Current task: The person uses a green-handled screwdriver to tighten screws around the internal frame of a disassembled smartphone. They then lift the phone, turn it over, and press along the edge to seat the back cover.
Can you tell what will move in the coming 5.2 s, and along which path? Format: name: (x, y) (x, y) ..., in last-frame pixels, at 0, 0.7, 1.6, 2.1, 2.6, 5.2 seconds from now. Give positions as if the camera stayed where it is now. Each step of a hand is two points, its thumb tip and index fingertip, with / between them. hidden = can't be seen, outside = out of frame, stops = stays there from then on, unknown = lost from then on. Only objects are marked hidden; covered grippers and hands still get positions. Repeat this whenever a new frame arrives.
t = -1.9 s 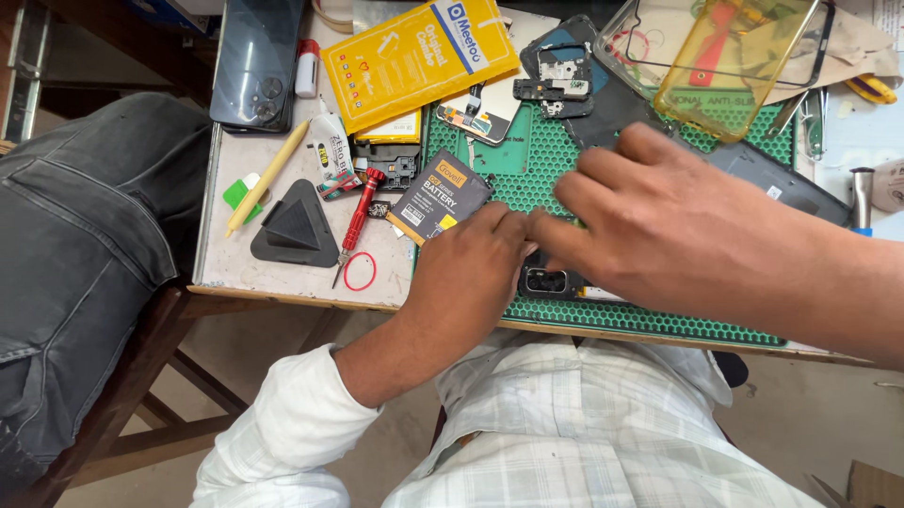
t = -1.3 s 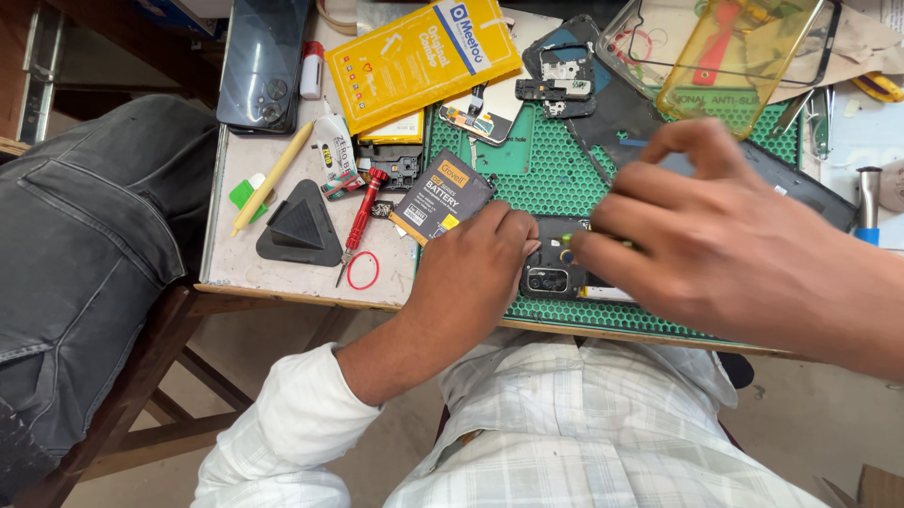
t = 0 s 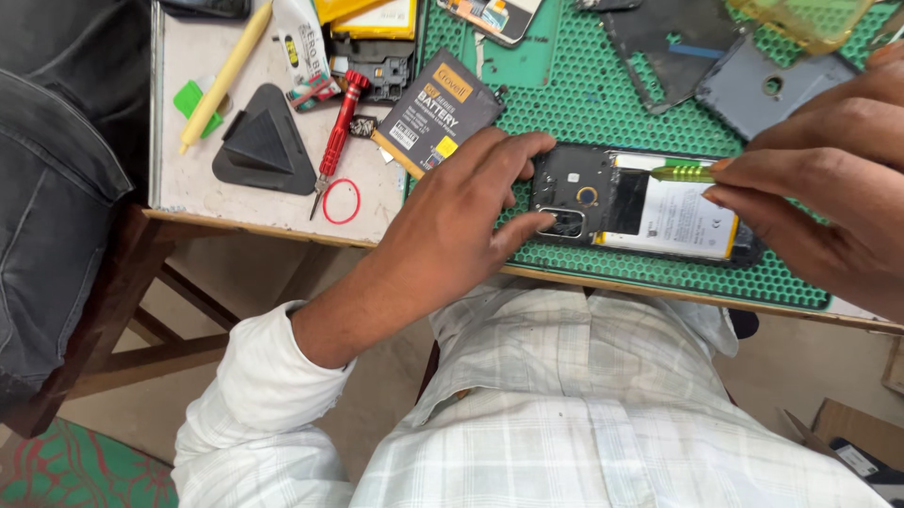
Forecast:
green-handled screwdriver: (695, 175) (674, 208) (618, 193) (655, 203) (649, 221) hidden
black smartphone with exposed battery: (646, 203) (646, 203) (646, 203) (646, 203) (626, 186) (678, 207)
left hand: (542, 230)/(546, 143) (542, 260)/(540, 146) (542, 254)/(536, 150) (582, 226)/(582, 184) (570, 217)/(585, 197) (644, 179)/(675, 94)
right hand: (714, 211)/(723, 187) (694, 236)/(700, 212) (647, 232)/(682, 195) (683, 246)/(628, 187) (695, 252)/(664, 224) unknown

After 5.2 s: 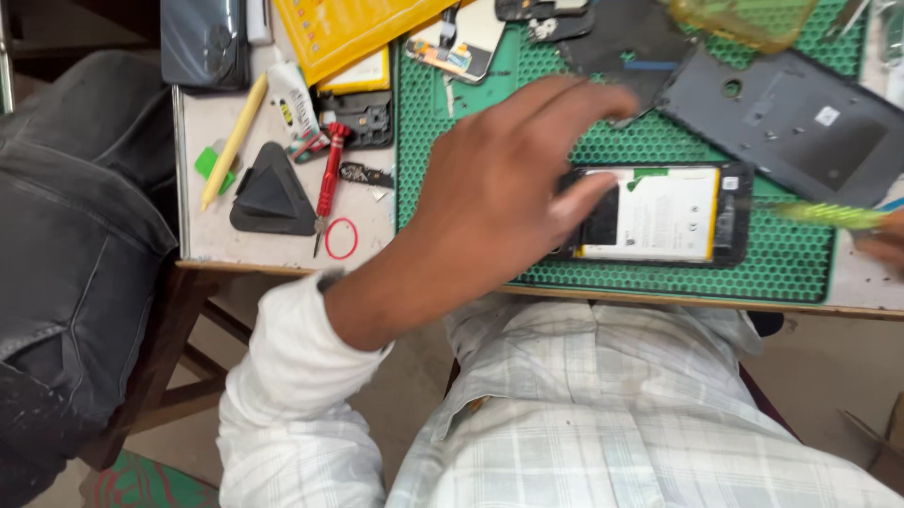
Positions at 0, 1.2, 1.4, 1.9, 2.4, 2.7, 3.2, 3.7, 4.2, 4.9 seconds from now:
green-handled screwdriver: hidden hidden (591, 245) (615, 255) (643, 266) (644, 254) (605, 260) (721, 236) (633, 250) (625, 255)
black smartphone with exposed battery: (643, 214) (593, 210) (601, 215) (611, 208) (605, 205) (613, 209) (608, 203) (623, 213) stops
left hand: (609, 191)/(621, 111) (539, 274)/(515, 182) (539, 271)/(526, 196) (552, 262)/(551, 248) (547, 269)/(543, 256) (546, 268)/(542, 257) (544, 267)/(544, 251) (545, 256)/(548, 241) (552, 266)/(544, 231) (555, 259)/(551, 245)

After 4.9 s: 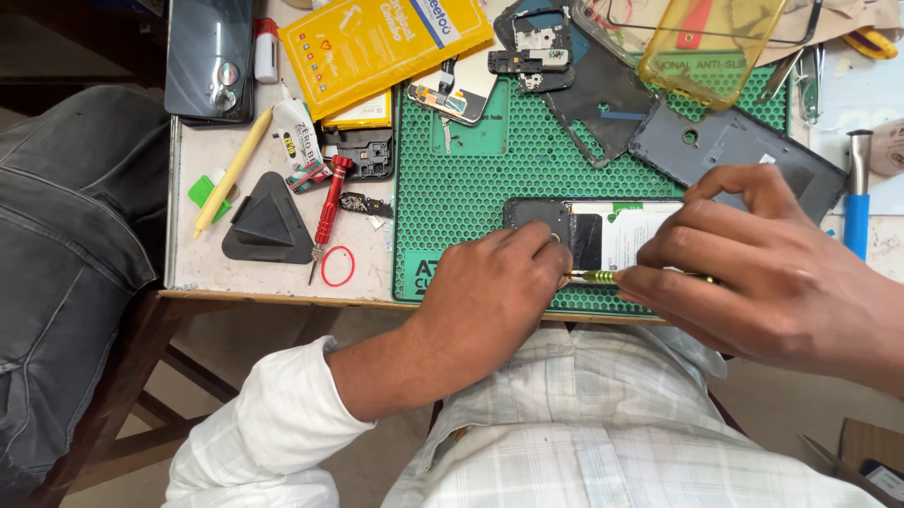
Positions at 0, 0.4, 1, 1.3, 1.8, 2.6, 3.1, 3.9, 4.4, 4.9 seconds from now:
green-handled screwdriver: (613, 278) (662, 264) (719, 248) (643, 272) (617, 273) (626, 280) (598, 296) (627, 297) (625, 249) (575, 245)
black smartphone with exposed battery: (610, 238) (609, 241) (612, 244) (610, 244) (604, 241) (590, 242) (593, 229) (605, 243) (598, 240) (582, 237)
left hand: (549, 283)/(545, 271) (544, 287)/(544, 275) (557, 290)/(550, 261) (541, 295)/(534, 249) (539, 296)/(528, 248) (538, 300)/(530, 247) (555, 292)/(559, 267) (541, 298)/(542, 288) (526, 286)/(502, 216) (522, 302)/(486, 210)
right hand: (648, 310)/(631, 282) (679, 290)/(684, 266) (742, 277)/(748, 249) (665, 293)/(673, 272) (638, 292)/(650, 278) (609, 322)/(610, 278) (628, 323)/(614, 289) (669, 333)/(644, 311) (661, 262)/(647, 252) (604, 259)/(593, 243)

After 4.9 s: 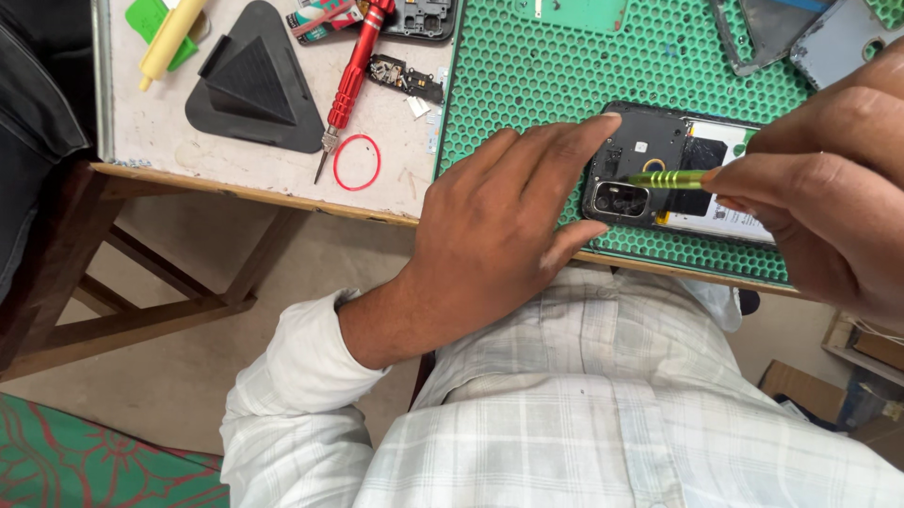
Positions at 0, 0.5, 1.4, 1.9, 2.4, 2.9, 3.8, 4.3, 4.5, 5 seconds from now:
green-handled screwdriver: (686, 179) (622, 182) (636, 176) (629, 180) (627, 180) (653, 178) (898, 159) outside outside outside
black smartphone with exposed battery: (713, 172) (656, 143) (645, 142) (640, 147) (642, 144) (632, 149) (759, 188) (759, 188) (759, 188) (699, 182)
left hand: (597, 242)/(603, 113) (597, 238)/(602, 116) (590, 238)/(592, 144) (588, 236)/(597, 165) (587, 233)/(598, 163) (585, 226)/(597, 147) (771, 112)/(789, 97) (885, 76)/outside (757, 162)/(839, 86) (600, 232)/(639, 159)
right hand: (719, 204)/(719, 182) (661, 229)/(657, 179) (660, 227)/(687, 175) (655, 236)/(671, 172) (653, 229)/(706, 172) (687, 226)/(668, 190) outside outside outside outside

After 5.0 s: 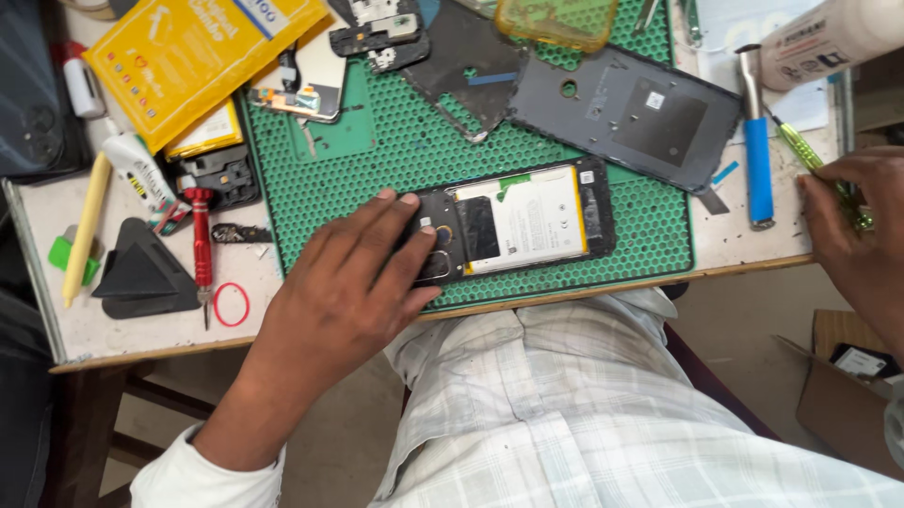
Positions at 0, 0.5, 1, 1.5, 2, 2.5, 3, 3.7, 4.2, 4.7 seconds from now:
green-handled screwdriver: (816, 167) hidden hidden hidden hidden hidden (780, 171) stops
black smartphone with exposed battery: (504, 222) (515, 184) (537, 170) (463, 198) (534, 223) (612, 204) (526, 233) (415, 180) (405, 176) (403, 175)
left hand: (433, 292)/(425, 230) (423, 228)/(399, 187) (423, 203)/(395, 173) (380, 215)/(334, 180) (549, 268)/(457, 167) (538, 233)/(519, 201) (470, 251)/(449, 220) (468, 245)/(425, 175) (474, 248)/(417, 175) (491, 253)/(409, 178)
right hand: (809, 185)/(819, 173) (716, 181)/(729, 135) (634, 168)/(635, 135) (567, 227)/(571, 190) (580, 248)/(610, 161) (685, 221)/(697, 161) (593, 232)/(606, 193) (493, 269)/(540, 246) (541, 265)/(533, 257) (542, 265)/(539, 256)

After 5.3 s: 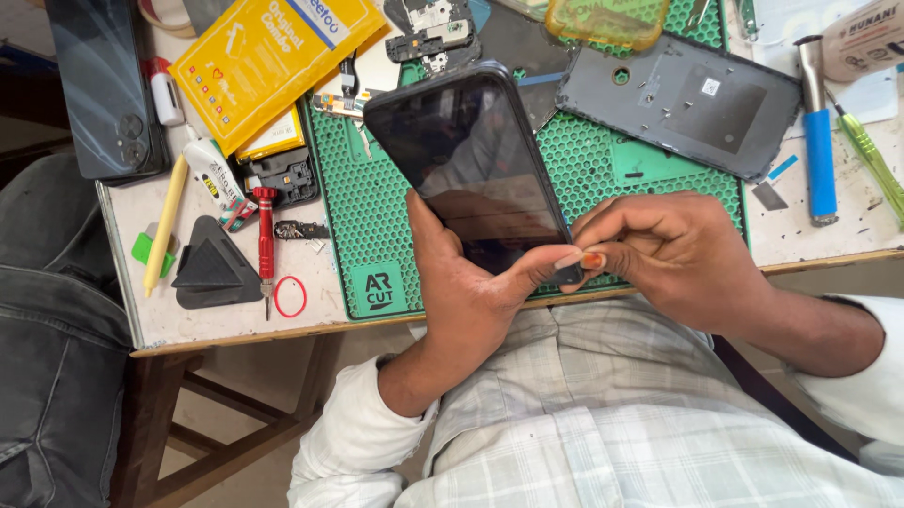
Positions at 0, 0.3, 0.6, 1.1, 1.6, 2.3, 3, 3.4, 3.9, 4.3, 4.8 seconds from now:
black smartphone with exposed battery: (473, 176) (469, 181) (465, 184) (476, 167) (482, 163) (492, 163) (492, 195) (487, 170) (481, 156) (493, 158) (493, 160)
left hand: (573, 254)/(448, 170) (573, 245)/(462, 180) (556, 245)/(458, 187) (554, 236)/(475, 154) (558, 237)/(482, 149) (573, 238)/(474, 171) (574, 246)/(486, 201) (564, 233)/(474, 179) (545, 217)/(475, 160) (547, 210)/(482, 157) (542, 211)/(487, 150)
right hand: (589, 256)/(576, 250) (587, 249)/(587, 241) (585, 247)/(589, 238) (591, 252)/(583, 250) (591, 249)/(579, 245) (590, 242)/(587, 239) (599, 232)/(600, 220) (596, 234)/(604, 219) (594, 230)/(589, 215) (590, 227)/(585, 207) (610, 223)/(585, 207)

